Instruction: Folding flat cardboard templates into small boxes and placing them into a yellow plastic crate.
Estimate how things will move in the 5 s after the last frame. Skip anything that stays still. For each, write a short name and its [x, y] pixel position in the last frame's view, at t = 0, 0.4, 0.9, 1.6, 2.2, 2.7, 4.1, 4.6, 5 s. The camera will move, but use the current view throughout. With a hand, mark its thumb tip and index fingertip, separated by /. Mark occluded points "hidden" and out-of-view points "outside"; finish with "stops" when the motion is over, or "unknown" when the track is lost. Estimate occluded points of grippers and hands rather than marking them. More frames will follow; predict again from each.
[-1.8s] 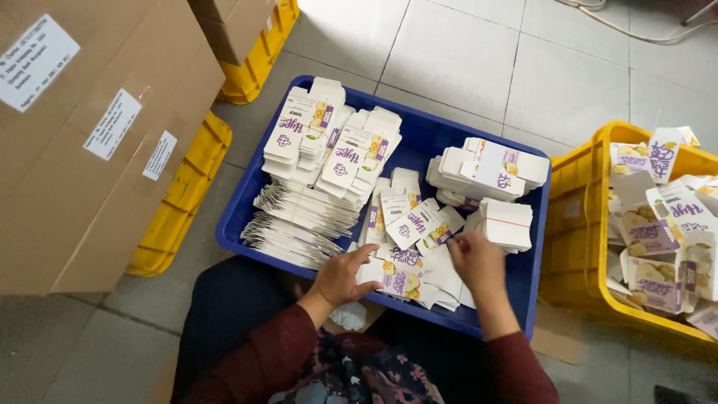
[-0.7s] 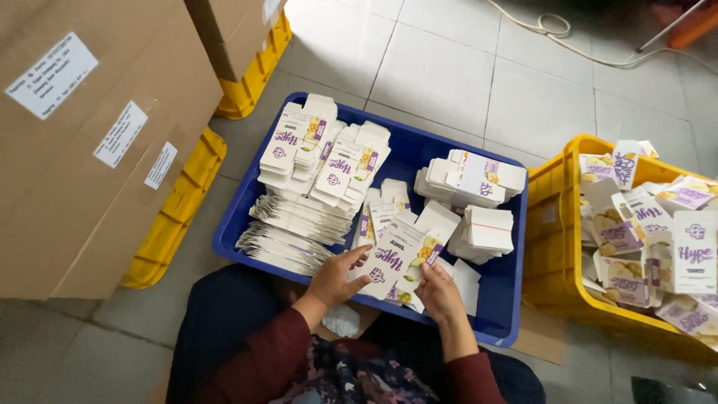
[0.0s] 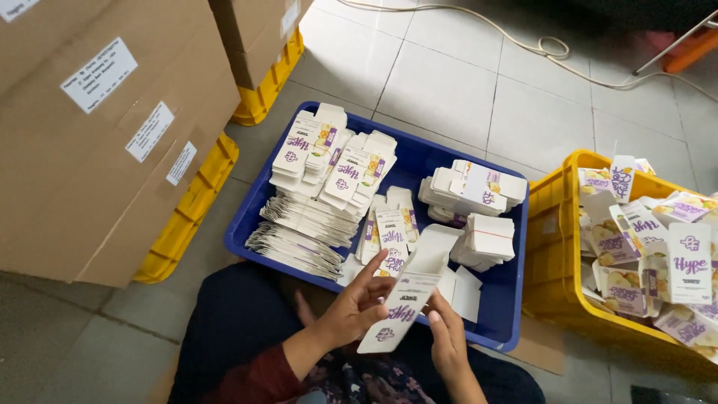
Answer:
white and purple printed carton: [406, 294] [404, 306] [405, 323] [405, 335] [402, 339] [400, 340] [399, 332] [395, 315] [400, 275]
left hand: [391, 313]/[386, 252] [384, 322]/[392, 267] [403, 342]/[399, 306] [402, 358]/[408, 317] [403, 360]/[401, 303] [402, 357]/[413, 304] [406, 331]/[407, 303] [375, 277]/[385, 275] [383, 306]/[379, 277]
right hand: [429, 317]/[419, 288] [424, 320]/[451, 274] [414, 342]/[422, 315] [456, 321]/[440, 306] [436, 337]/[433, 320] [434, 345]/[431, 327] [416, 330]/[423, 310] [407, 337]/[406, 302] [432, 305]/[441, 270]

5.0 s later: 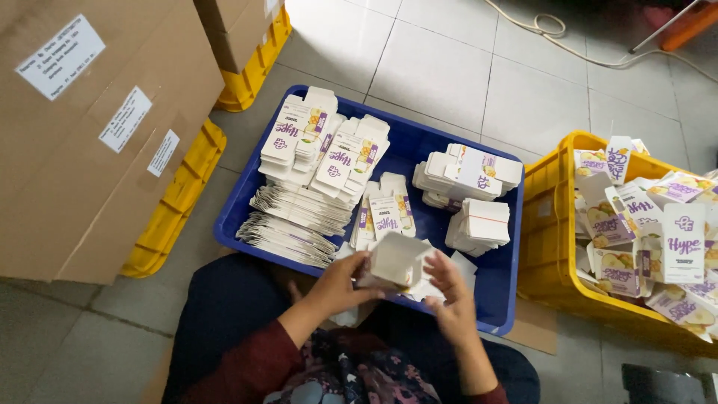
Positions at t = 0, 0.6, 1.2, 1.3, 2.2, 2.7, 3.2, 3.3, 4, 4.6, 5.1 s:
white and purple printed carton: [395, 264] [375, 241] [367, 249] [367, 250] [375, 246] [377, 248] [374, 252] [375, 252] [376, 248] [377, 246] [366, 253]
plain white cardboard insert: [464, 272] [461, 273] [470, 268] [470, 265] [447, 271] [389, 251] [384, 253] [383, 254] hidden hidden hidden
left hand: [378, 295]/[373, 266] [367, 261]/[353, 231] [364, 260]/[354, 233] [364, 260]/[354, 234] [365, 264]/[356, 234] [368, 271]/[361, 237] [367, 273]/[363, 240] [367, 273]/[363, 240] [369, 274]/[362, 240] [369, 275]/[363, 240] [369, 269]/[358, 237]
right hand: [427, 293]/[437, 258] [445, 289]/[470, 282] [483, 271]/[487, 256] [460, 269]/[479, 256] [442, 294]/[449, 256] [411, 265]/[400, 242] [406, 274]/[391, 249] [405, 277]/[392, 253] [395, 266]/[386, 252] [395, 264]/[384, 253] [378, 253]/[374, 243]

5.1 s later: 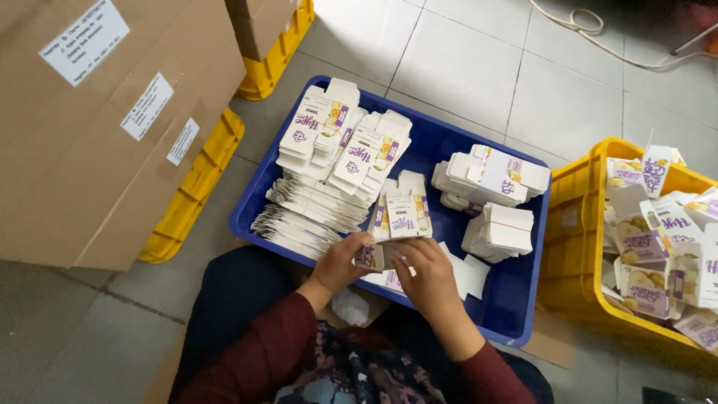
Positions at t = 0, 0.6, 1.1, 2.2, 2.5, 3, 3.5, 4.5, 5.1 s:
white and purple printed carton: [381, 255] [383, 250] [391, 257] [385, 255] [613, 265] [651, 270] stops
white and purple printed carton: [388, 281] [388, 281] [388, 281] [388, 281] [388, 281] [388, 281] [410, 264] [467, 264] [406, 331]
left hand: [383, 271]/[374, 237] [382, 269]/[370, 238] [382, 267]/[372, 241] [375, 301]/[374, 244] [380, 298]/[380, 237] [386, 291]/[381, 238] [382, 287]/[379, 237] [419, 300]/[407, 234] [387, 327]/[413, 293]
right hand: [395, 256]/[392, 246] [386, 256]/[383, 248] [392, 258]/[430, 220] [378, 299]/[388, 264] [557, 287]/[586, 272] [637, 302]/[668, 302] [426, 272]/[427, 247] [468, 273]/[472, 263] [414, 329]/[419, 296]

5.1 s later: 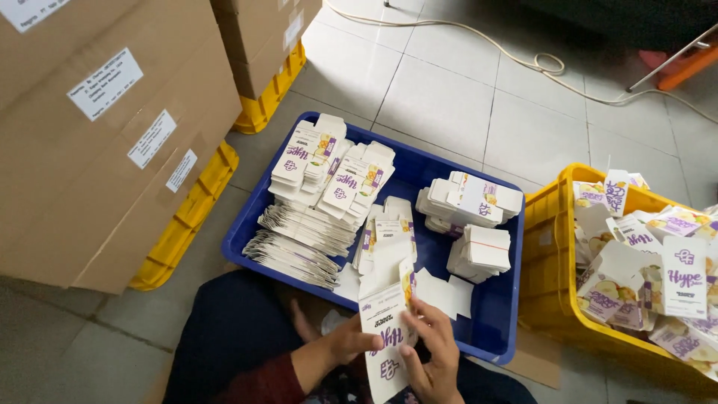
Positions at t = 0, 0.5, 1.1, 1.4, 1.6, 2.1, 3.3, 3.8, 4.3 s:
white and purple printed carton: [388, 325] [403, 319] [402, 329] [404, 329] [404, 339] [394, 353] stops
left hand: [377, 344]/[401, 311] [398, 322]/[375, 258] [406, 342]/[402, 305] [407, 345]/[403, 307] [407, 354]/[408, 317] [406, 361]/[403, 287] [407, 367]/[414, 300] [407, 364]/[419, 314] [411, 357]/[415, 308]
right hand: [402, 344]/[405, 311] [401, 343]/[450, 293] [402, 354]/[421, 319] [417, 349]/[433, 312] [439, 343]/[465, 290] [440, 338]/[437, 308] [437, 352]/[422, 328] [420, 354]/[418, 323] [422, 343]/[421, 324]

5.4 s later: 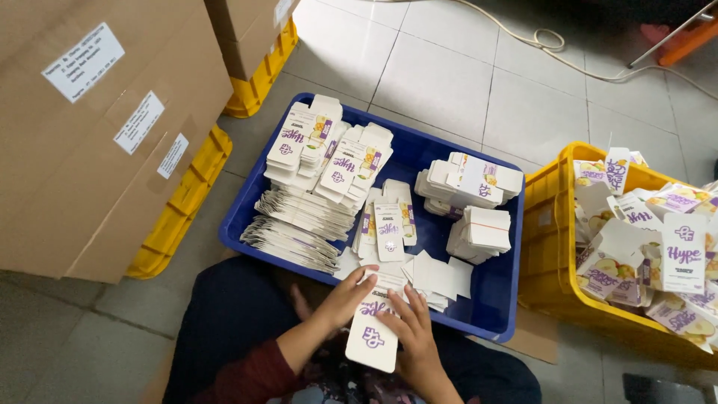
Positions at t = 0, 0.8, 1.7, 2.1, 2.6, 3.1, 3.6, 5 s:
white and purple printed carton: [377, 320] [391, 247] [387, 254] [391, 259] [393, 266] [390, 265] [394, 268] [397, 272]
plain white cardboard insert: [460, 277] [457, 272] [451, 269] [445, 285] [417, 270] [411, 267] [414, 268] hidden
left hand: [370, 276]/[377, 264] [382, 273]/[370, 240] [378, 270]/[368, 239] [379, 275]/[372, 241] [383, 284]/[382, 247] [382, 285]/[383, 248] [382, 288]/[386, 251] [378, 292]/[387, 257]
right hand: [376, 343]/[379, 311] [435, 269]/[456, 271] [444, 282]/[456, 259] [444, 310]/[446, 275] [422, 289]/[428, 268] [421, 289]/[419, 264] [423, 284]/[413, 265] [406, 291]/[410, 289]

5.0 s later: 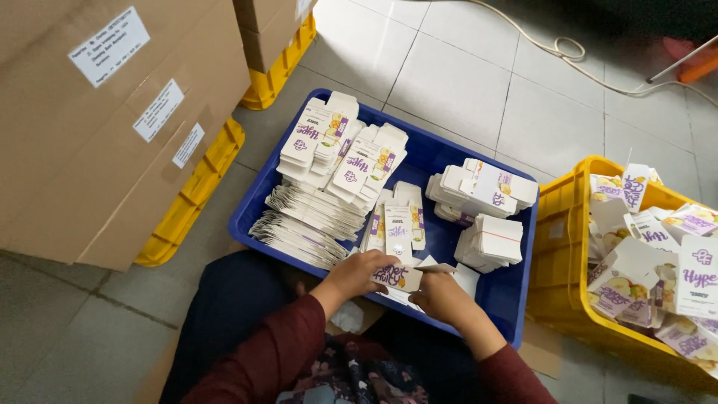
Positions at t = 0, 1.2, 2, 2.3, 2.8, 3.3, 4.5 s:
white and purple printed carton: [406, 276] [406, 272] [405, 275] [406, 271] [407, 274] [407, 258] hidden
left hand: [385, 295]/[396, 260] [389, 292]/[396, 256] [389, 292]/[394, 259] [391, 290]/[394, 254] [386, 289]/[393, 256] [392, 292]/[384, 248] [398, 300]/[399, 249]
right hand: [414, 296]/[418, 293] [412, 282]/[415, 289] [413, 290]/[419, 285] [421, 285]/[424, 282] [424, 272]/[433, 280] [407, 304]/[441, 252] unknown

